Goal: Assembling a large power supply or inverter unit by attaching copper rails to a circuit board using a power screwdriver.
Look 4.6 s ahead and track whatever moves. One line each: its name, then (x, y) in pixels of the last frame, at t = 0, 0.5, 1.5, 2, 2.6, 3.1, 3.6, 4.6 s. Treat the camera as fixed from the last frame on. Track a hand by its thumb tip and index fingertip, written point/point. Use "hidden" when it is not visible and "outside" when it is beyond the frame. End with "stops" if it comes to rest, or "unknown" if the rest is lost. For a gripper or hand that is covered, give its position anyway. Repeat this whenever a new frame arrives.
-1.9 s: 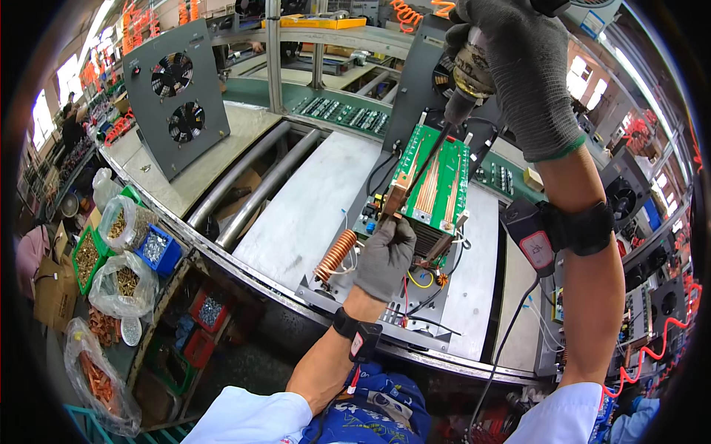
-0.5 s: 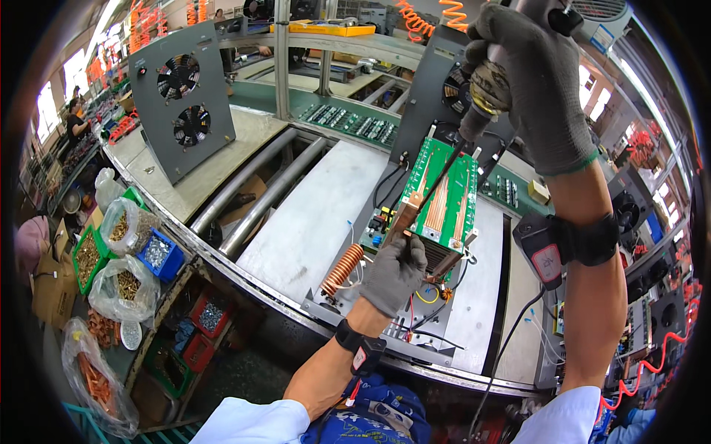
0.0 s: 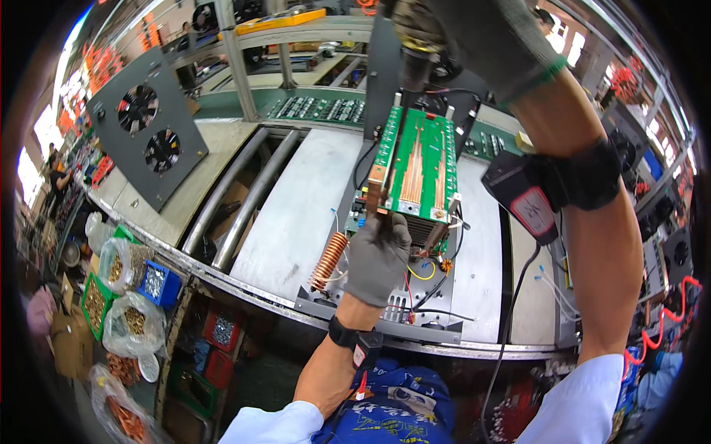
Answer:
pneumatic screwdriver with long bit: (420, 30) (363, 24) (354, 19) (334, 22) (647, 182) (653, 308) (643, 328) (631, 340)
left hand: (371, 213)/(384, 206) (348, 200)/(377, 201) (346, 200)/(375, 201) (347, 193)/(372, 195) (346, 259)/(357, 255) (357, 279)/(360, 264) stops

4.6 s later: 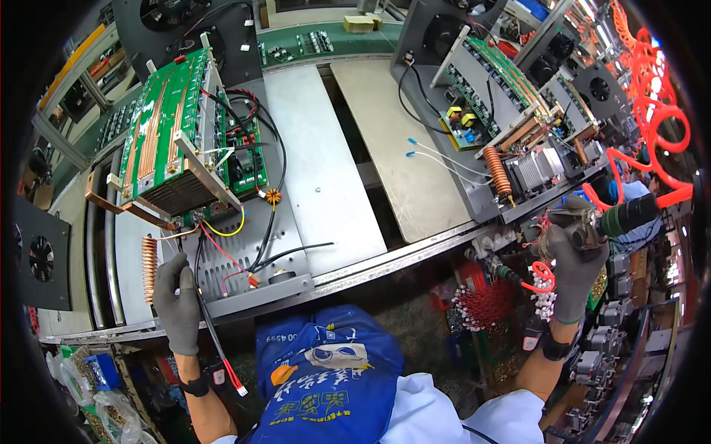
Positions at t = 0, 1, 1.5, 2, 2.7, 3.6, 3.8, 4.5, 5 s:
pneumatic screwdriver with long bit: (578, 228) (470, 252) (491, 249) stops
black sleeved cable with red and white connector: (209, 322) (209, 322) (203, 317) (212, 317) (233, 267) (149, 288) (149, 288) (243, 258) (249, 242)
thin red wire with terminal: (228, 255) (228, 255) (228, 255) (228, 255) (223, 233) (153, 225) (147, 230) (167, 224) (167, 224)
left hand: (185, 273)/(183, 257) (192, 273)/(187, 257) (190, 280)/(187, 263) (198, 287)/(196, 272) (225, 271)/(223, 248) (141, 215)/(123, 202) (137, 208)/(122, 182) (182, 248)/(163, 224) (190, 245)/(177, 237)
right hand: (553, 230)/(568, 205) (464, 248)/(474, 243) (444, 277)/(447, 270) (253, 369)/(257, 363) (242, 243)/(237, 224) (154, 201)/(176, 205) (144, 207)/(161, 207) (297, 256)/(311, 251) (295, 237)/(304, 233)

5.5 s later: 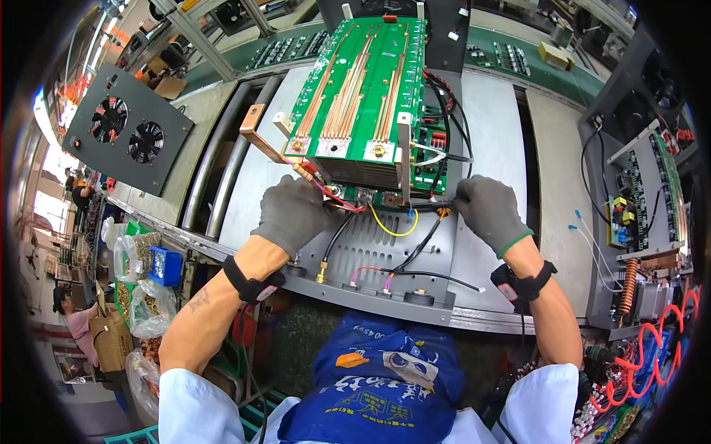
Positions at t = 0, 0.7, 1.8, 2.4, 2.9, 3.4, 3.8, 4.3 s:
black sleeved cable with red and white connector: (420, 206) (419, 209) (437, 216) (449, 203) stops
left hand: (338, 214)/(307, 204) (336, 198)/(314, 193) (363, 214)/(349, 202) (418, 259)/(427, 222) (411, 218)/(414, 193) (448, 247)/(454, 221) (455, 268)/(461, 249) (451, 303)/(456, 286)
right hand: (461, 202)/(466, 199) (361, 309)/(359, 271) (438, 236)/(436, 222) (482, 297)/(488, 280) (583, 435)/(591, 433) outside outside unknown

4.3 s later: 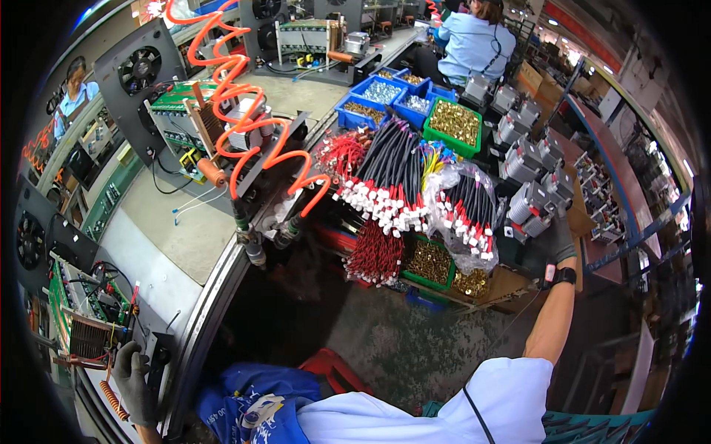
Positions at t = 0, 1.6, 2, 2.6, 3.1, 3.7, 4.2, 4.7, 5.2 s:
silver transformer on black bracket: (529, 211) (531, 221) (531, 220) (451, 254) (271, 309) (98, 369) (99, 363) (104, 357) (105, 362)
left hand: (134, 353)/(135, 344) (192, 354)/(194, 344) (203, 363)/(205, 352) (226, 369)/(227, 356) (244, 396)/(220, 357) (115, 394)/(126, 399) (101, 376)/(119, 392) (111, 371)/(124, 380) (131, 389)/(126, 377)
right hand: (555, 207)/(535, 197) (557, 195)/(535, 192) (555, 195)/(533, 199) (529, 260)/(541, 228) (302, 305)/(344, 251) (148, 346)/(136, 290) (126, 293)/(129, 301) (127, 296)/(134, 307) (124, 315)/(138, 316)

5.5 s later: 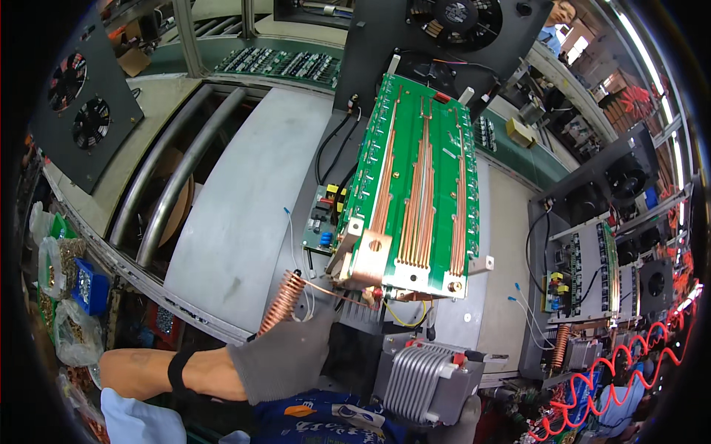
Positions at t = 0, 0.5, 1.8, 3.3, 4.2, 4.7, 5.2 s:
silver transformer on black bracket: (411, 377) (418, 379) (393, 336) (349, 344) (334, 354) (344, 349) (355, 339)
left hand: (323, 354)/(335, 323) (322, 360)/(319, 351) (343, 373)/(353, 311) (343, 375)/(324, 305) (324, 378)/(297, 320) (341, 378)/(312, 309) (349, 370)/(332, 300)
right hand: (462, 392)/(446, 364) (460, 389)/(449, 363) (401, 365)/(426, 331) (427, 358)/(439, 330) (407, 313)/(410, 303) (414, 363)/(417, 345) (372, 374)/(398, 341)

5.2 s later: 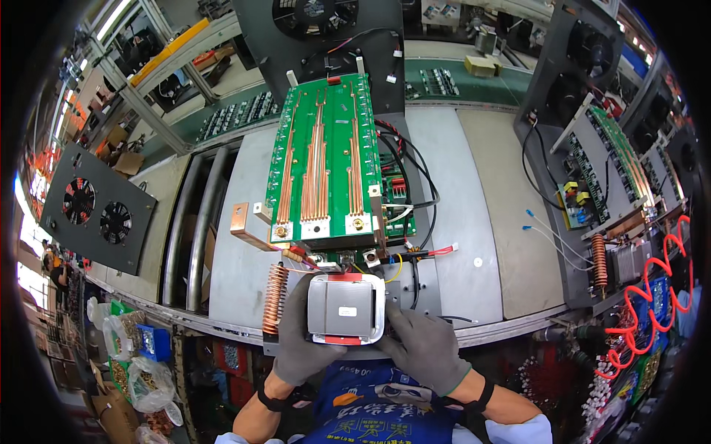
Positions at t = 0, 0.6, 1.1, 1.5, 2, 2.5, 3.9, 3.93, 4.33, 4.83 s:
inverter chassis with green circuit board: (330, 183) (330, 183) (330, 183) (330, 183) (330, 183) (330, 183) (317, 188) (314, 188) (297, 202) (301, 203)
silver transformer on black bracket: (345, 309) (346, 306) (349, 307) (354, 303) (375, 290) (375, 290) (306, 299) (300, 298) (276, 309) (276, 311)
black sleeved cable with red and white connector: (409, 256) (409, 256) (409, 256) (409, 256) hidden hidden (377, 276) (375, 277) (358, 289) (353, 291)
bent copper rail: (251, 235) (251, 235) (251, 235) (251, 235) (251, 235) (251, 235) (232, 213) (227, 212) (206, 229) (212, 227)
thin red wire with terminal: (308, 262) (308, 262) (308, 262) hidden hidden hidden (276, 240) (271, 239) (247, 254) (250, 256)
small brass screws: hidden hidden hidden hidden (138, 386) (152, 377) (203, 301) (200, 296) (184, 305) (308, 366)
left hand: (352, 339)/(313, 278) (352, 334)/(315, 275) (353, 335)/(318, 277) (357, 333)/(319, 275) (193, 350)/(186, 344) (156, 370)/(154, 368) (212, 293)/(217, 283) (208, 289)/(214, 280) (197, 301)/(196, 296) (328, 364)/(321, 357)
right hand: (378, 341)/(389, 301) (378, 337)/(388, 300) (380, 336)/(389, 302) (384, 333)/(390, 303) (398, 323)/(403, 314) (399, 324)/(405, 315) (400, 343)/(396, 349) (392, 349)/(388, 353) (352, 362)/(351, 343) (335, 360)/(328, 341)

